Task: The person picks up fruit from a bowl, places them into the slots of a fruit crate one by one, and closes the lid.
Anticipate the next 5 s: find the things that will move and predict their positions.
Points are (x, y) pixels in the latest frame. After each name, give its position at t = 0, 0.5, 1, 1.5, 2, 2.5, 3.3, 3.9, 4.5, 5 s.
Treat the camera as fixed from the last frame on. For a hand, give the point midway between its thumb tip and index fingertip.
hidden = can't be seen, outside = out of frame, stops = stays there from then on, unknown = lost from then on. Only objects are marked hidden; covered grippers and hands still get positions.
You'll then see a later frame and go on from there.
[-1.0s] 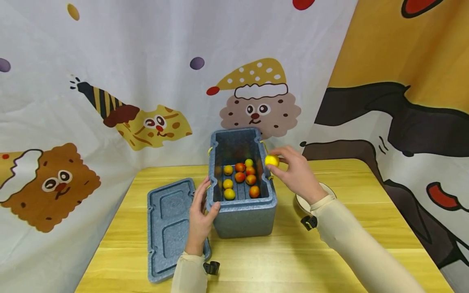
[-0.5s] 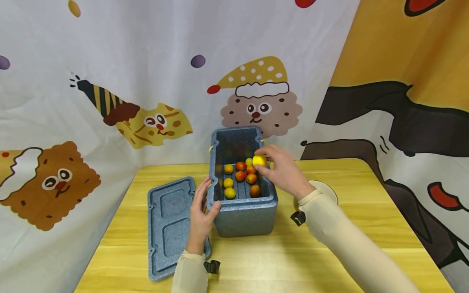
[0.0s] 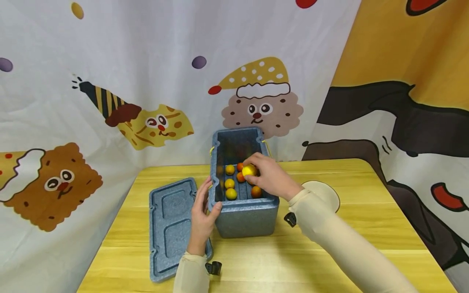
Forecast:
small round yellow fruit: (248, 172) (243, 175) (244, 175) (243, 185) stops
blue-gray foam crate lid: (176, 225) (176, 225) (176, 225) (176, 225) (176, 225) (176, 225) (176, 225) (176, 225) (178, 224) (163, 218)
left hand: (217, 192) (217, 191) (217, 192) (218, 192) (218, 192) (217, 191) (140, 234) (143, 248) (149, 249) (129, 246)
right hand: (244, 172) (238, 177) (239, 176) (239, 175) (240, 173) (246, 171) (207, 237) (204, 231) (206, 231) (193, 230)

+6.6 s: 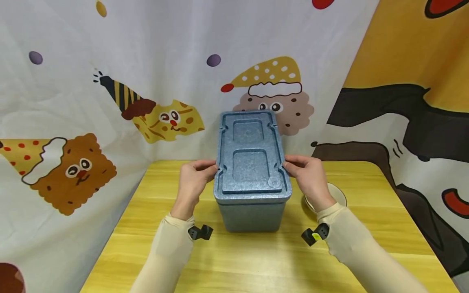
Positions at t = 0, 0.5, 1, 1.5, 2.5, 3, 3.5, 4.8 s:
blue-gray foam crate lid: (251, 152) (250, 114) (273, 152) (267, 156) (258, 161) (254, 149) (255, 146) (250, 152)
left hand: (218, 164) (214, 148) (220, 155) (219, 158) (219, 157) (219, 147) (222, 145) (223, 148)
right hand: (285, 159) (298, 139) (323, 142) (309, 149) (296, 143) (290, 143) (289, 142) (281, 151)

